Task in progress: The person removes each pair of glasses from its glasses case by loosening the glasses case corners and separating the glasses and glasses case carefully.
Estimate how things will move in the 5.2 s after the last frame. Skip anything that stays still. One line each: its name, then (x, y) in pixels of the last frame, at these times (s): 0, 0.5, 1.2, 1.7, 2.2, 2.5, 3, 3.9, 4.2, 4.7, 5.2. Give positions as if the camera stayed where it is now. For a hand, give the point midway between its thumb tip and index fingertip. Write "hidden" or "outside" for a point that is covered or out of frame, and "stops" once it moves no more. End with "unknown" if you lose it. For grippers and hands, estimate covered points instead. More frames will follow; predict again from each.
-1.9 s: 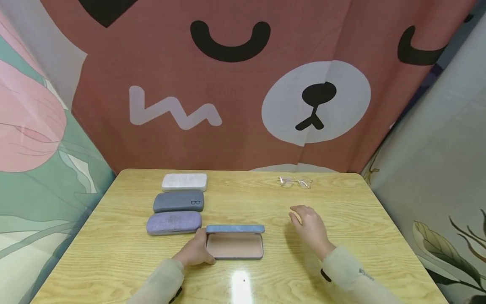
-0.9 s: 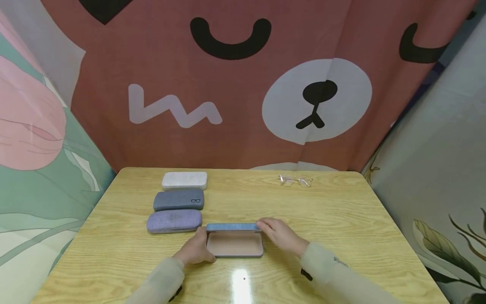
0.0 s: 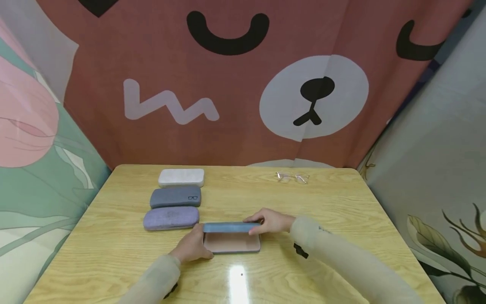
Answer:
blue glasses case: (232, 238) (233, 238) (234, 238) (235, 239) (239, 230) (242, 218) (243, 209) (247, 194) (248, 189) (247, 182) (245, 178)
left hand: (211, 241) (213, 245) (212, 244) (214, 243) (218, 232) (221, 221) (224, 209) (228, 194) (230, 189) stops
right hand: (247, 228) (248, 236) (247, 240) (249, 241) (254, 232) (256, 221) (257, 212) (259, 197) (261, 191) (260, 184) (259, 181)

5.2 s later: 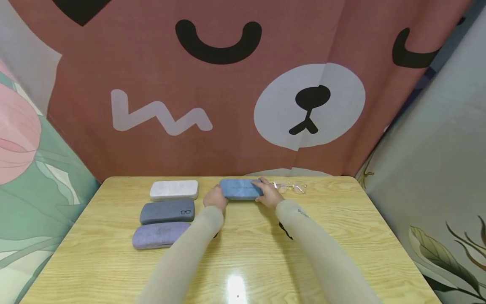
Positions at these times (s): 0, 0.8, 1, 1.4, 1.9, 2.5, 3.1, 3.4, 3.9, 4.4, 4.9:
left hand: (225, 197) (225, 194) (224, 192) (226, 190) (217, 191) (222, 203) (217, 217) (214, 223) (207, 231) (192, 234) (175, 236)
right hand: (255, 191) (259, 189) (259, 188) (261, 188) (264, 190) (269, 194) (266, 204) (265, 206) (263, 214) (254, 219) (239, 226)

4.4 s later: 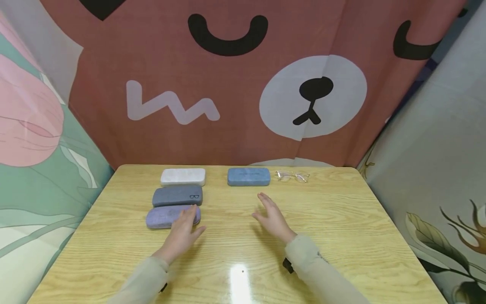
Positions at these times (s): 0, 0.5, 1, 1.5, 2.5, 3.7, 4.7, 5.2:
purple glasses case: (171, 216) (171, 216) (171, 216) (171, 216) (176, 216) (186, 219) (204, 224) (213, 225)
left hand: (201, 216) (186, 218) (172, 220) (164, 218) (159, 217) (172, 224) (188, 227) (196, 229)
right hand: (258, 204) (245, 210) (229, 214) (219, 216) (198, 215) (207, 214) (224, 220) (234, 222)

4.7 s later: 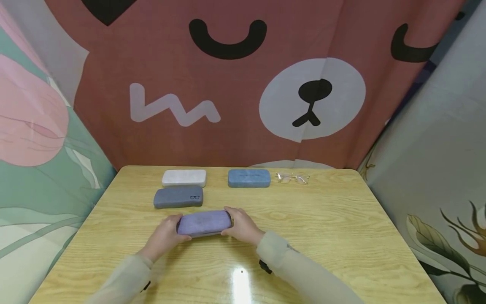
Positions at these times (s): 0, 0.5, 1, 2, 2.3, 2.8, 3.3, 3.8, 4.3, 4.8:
purple glasses case: (204, 224) (213, 225) (224, 226) (240, 227) (245, 228) (251, 230) (256, 231) (256, 231) (254, 231) (247, 235)
left hand: (188, 227) (196, 229) (207, 230) (223, 229) (229, 230) (234, 232) (238, 233) (239, 233) (237, 233) (230, 237)
right hand: (224, 220) (233, 222) (243, 225) (259, 227) (264, 229) (270, 231) (274, 231) (274, 232) (273, 233) (267, 236)

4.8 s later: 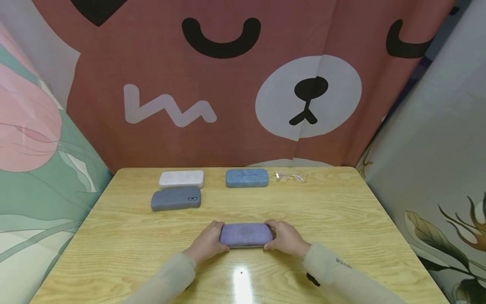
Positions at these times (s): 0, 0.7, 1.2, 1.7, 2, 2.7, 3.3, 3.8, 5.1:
left hand: (229, 238) (222, 242) stops
right hand: (265, 236) (260, 241) (260, 241) (260, 241) (259, 240) (257, 241) (256, 239) (256, 238) (256, 229)

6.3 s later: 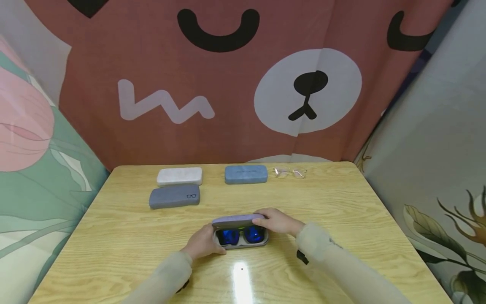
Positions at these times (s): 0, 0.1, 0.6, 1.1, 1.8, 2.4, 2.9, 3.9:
right hand: (255, 217) (256, 217) (255, 217) (245, 232) (243, 234) (241, 232) (242, 232) (250, 234)

